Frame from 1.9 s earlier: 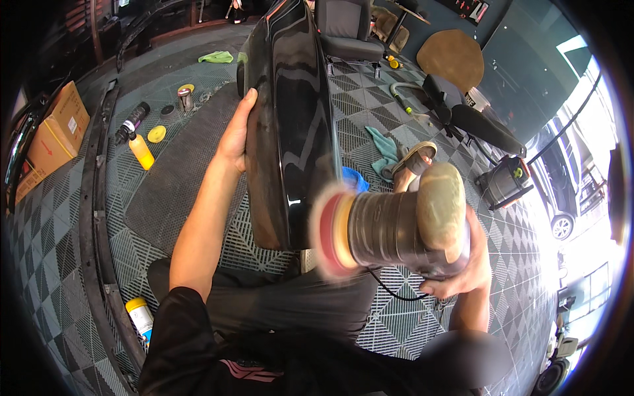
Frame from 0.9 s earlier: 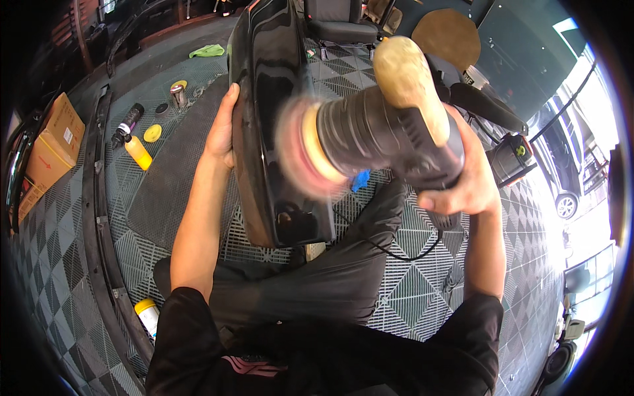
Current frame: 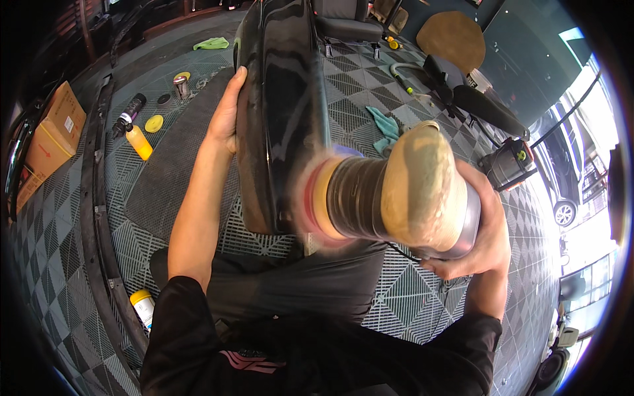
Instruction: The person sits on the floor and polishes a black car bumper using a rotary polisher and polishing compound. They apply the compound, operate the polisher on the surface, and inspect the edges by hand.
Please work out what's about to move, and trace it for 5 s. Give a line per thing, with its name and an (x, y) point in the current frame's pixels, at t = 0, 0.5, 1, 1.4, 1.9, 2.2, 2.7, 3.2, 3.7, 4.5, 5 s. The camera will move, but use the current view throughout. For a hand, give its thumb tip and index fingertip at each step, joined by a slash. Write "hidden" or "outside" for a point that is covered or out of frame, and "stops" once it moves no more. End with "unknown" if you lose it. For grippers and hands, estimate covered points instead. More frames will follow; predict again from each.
black car bumper: (279, 109) (293, 111) (298, 112) (290, 112) (294, 115) (288, 112) (287, 116) (286, 118) (282, 123) (282, 130) (283, 125)
rotary polisher with wool pad: (396, 198) (402, 243) (417, 259) (418, 266) (413, 256) (415, 263) (410, 253) (400, 195) (394, 143) (389, 75) (385, 152)
left hand: (244, 67)/(274, 76) (254, 70)/(277, 82) (252, 67)/(277, 80) (244, 67)/(268, 76) (251, 70)/(274, 82) (243, 67)/(268, 79) (242, 72)/(271, 83) (243, 92)/(273, 99) (245, 103)/(275, 108) (245, 107)/(269, 118) (243, 107)/(266, 120)
right hand: (430, 260)/(445, 166) (432, 296)/(445, 202) (441, 317)/(462, 228) (432, 313)/(463, 232) (442, 317)/(453, 220) (442, 315)/(453, 222) (435, 310)/(445, 219) (426, 257)/(437, 159) (425, 209)/(424, 111) (416, 128)/(410, 56) (430, 206)/(418, 106)

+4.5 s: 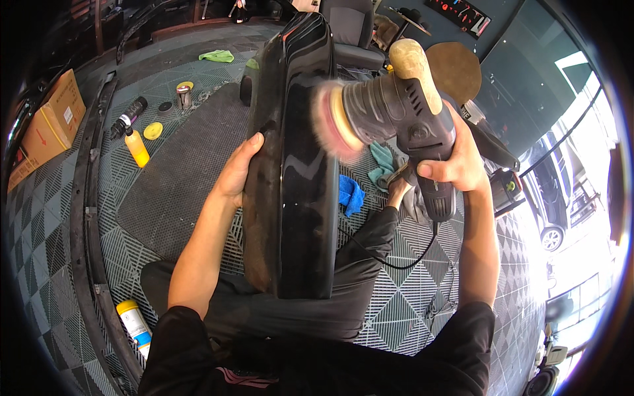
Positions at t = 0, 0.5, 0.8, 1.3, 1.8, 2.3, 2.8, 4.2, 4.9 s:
black car bumper: (290, 158) (291, 153) (289, 155) (288, 153) (278, 142) (287, 151) (287, 157) (291, 149) (308, 148)
rotary polisher with wool pad: (401, 117) (391, 190) (395, 149) (394, 109) (393, 211) (389, 194) (391, 83) (405, 233) (412, 286)
left hand: (257, 131)/(277, 144) (255, 132)/(275, 146) (257, 136)/(276, 151) (252, 133)/(273, 149) (237, 120)/(270, 125) (251, 136)/(273, 150) (251, 137)/(271, 149) (262, 93)/(292, 106) (271, 95)/(292, 110)
right hand: (422, 170)/(421, 99) (429, 241)/(425, 149) (428, 201)/(422, 116) (425, 164)/(415, 91) (430, 259)/(425, 171) (430, 240)/(420, 150) (417, 131)/(407, 66) (443, 292)/(452, 194) (436, 323)/(456, 245)

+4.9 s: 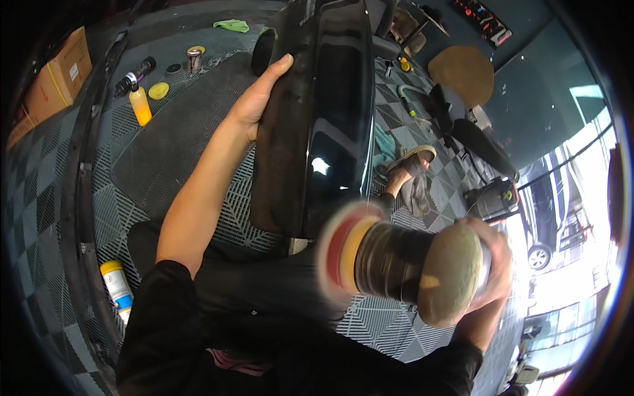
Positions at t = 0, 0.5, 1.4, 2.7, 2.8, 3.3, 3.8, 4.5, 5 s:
black car bumper: (319, 114) (310, 114) (306, 119) (308, 120) (310, 121) (310, 120) (310, 123) (285, 133) (270, 134)
rotary polisher with wool pad: (411, 265) (410, 278) (405, 285) (422, 280) (419, 282) (416, 275) (433, 272) (441, 210) (420, 194)
left hand: (289, 56)/(307, 75) (277, 57)/(296, 74) (272, 55)/(295, 72) (271, 55)/(293, 71) (274, 58)/(296, 75) (272, 54)/(294, 74) (274, 55)/(295, 73) (251, 66)/(278, 78) (228, 126)/(251, 127)
right hand: (431, 308)/(460, 227) (431, 312)/(452, 235) (432, 274)/(451, 246) (432, 278)/(453, 250) (435, 276)/(451, 247) (428, 299)/(450, 245) (467, 295)/(472, 245) (435, 248)/(435, 208) (448, 202)/(414, 167)

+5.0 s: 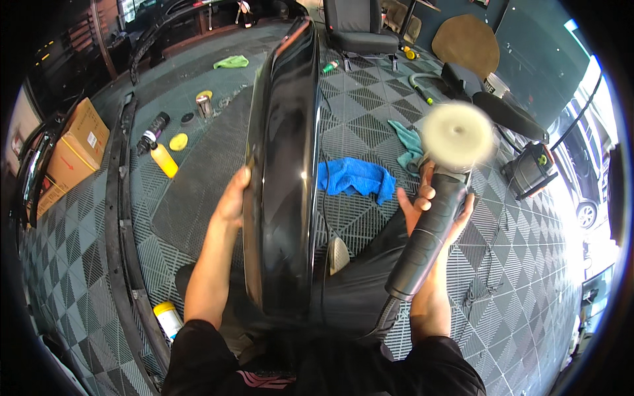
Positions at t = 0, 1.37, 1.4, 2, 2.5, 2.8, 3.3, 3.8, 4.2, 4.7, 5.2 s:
black car bumper: (284, 168) (303, 170) (300, 163) (281, 107) (234, 76) (209, 107) (172, 154) (219, 206) (238, 233) (240, 240) (242, 237)
rotary polisher with wool pad: (444, 193) (401, 191) (398, 185) (418, 192) (421, 188) (398, 205) (386, 223) (350, 253) (321, 282) (310, 289) (309, 285)
left hand: (242, 171)/(267, 164) (267, 110)/(288, 128) (274, 102)/(292, 118) (263, 69)/(275, 75) (195, 64)/(214, 57) (165, 108)/(180, 86) (139, 187)/(133, 134) (179, 246)/(171, 190) (200, 267)/(195, 214) (201, 267)/(199, 222) (202, 264)/(201, 221)
right hand: (474, 195)/(432, 167) (418, 191)/(363, 154) (416, 190)/(361, 152) (442, 203)/(409, 174) (429, 237)/(394, 194) (407, 259)/(374, 208) (404, 272)/(376, 218) (381, 287)/(358, 229) (354, 310)/(329, 259) (342, 312)/(317, 266) (344, 307)/(318, 262)

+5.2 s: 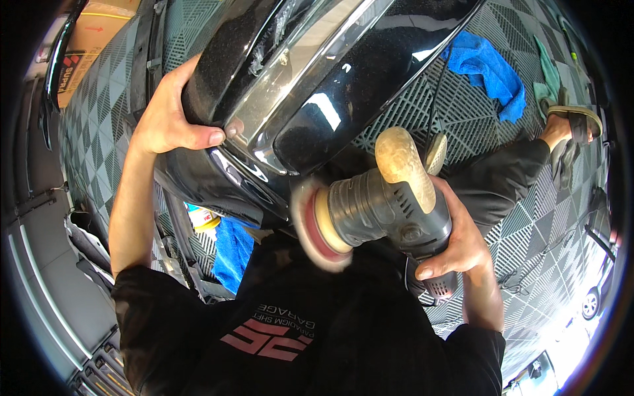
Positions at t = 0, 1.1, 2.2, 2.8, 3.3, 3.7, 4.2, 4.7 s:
black car bumper: (302, 91) (312, 72) (326, 75) (336, 73) (332, 74) (333, 75) stops
rotary polisher with wool pad: (388, 210) hidden (408, 223) (406, 225) (405, 226) (411, 230) (409, 222) (414, 240)
left hand: (215, 135)/(231, 55) (211, 127)/(232, 40) (229, 126)/(250, 40) (240, 128)/(265, 39) (240, 128)/(264, 37) (243, 128)/(268, 41) stops

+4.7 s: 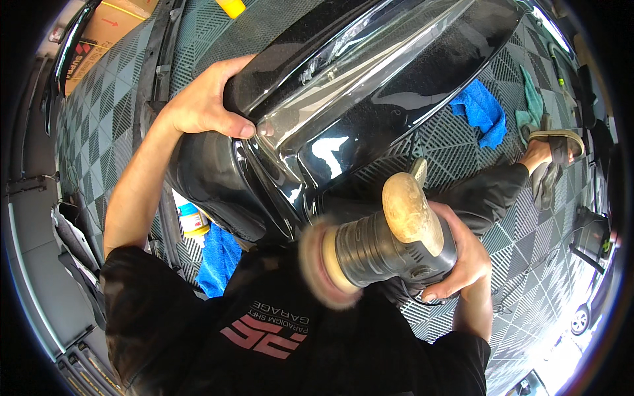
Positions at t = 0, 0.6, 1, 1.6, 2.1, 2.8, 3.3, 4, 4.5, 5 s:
black car bumper: (329, 104) (332, 103) (339, 105) (343, 107) (342, 107) (346, 97) (348, 76) (348, 88) (341, 87) (342, 85)
rotary polisher with wool pad: (391, 246) (403, 234) (402, 229) (401, 231) (398, 233) (454, 227) (457, 196) (442, 187) (445, 185) (446, 182)
left hand: (252, 135)/(280, 67) (253, 131)/(282, 67) (255, 134)/(285, 65) (262, 137)/(289, 68) (263, 142)/(290, 71) (255, 118)/(296, 59) (274, 105)/(309, 45) (279, 108)/(308, 52) (273, 106)/(301, 49) (276, 106)/(303, 50)
right hand: (425, 301)/(418, 204) (434, 295)/(425, 199) (432, 286)/(423, 190) (433, 290)/(423, 190) (435, 294)/(422, 192) (461, 290)/(471, 252) (408, 274)/(504, 218) (403, 268)/(508, 210) (408, 263)/(507, 205) (408, 258)/(508, 203)

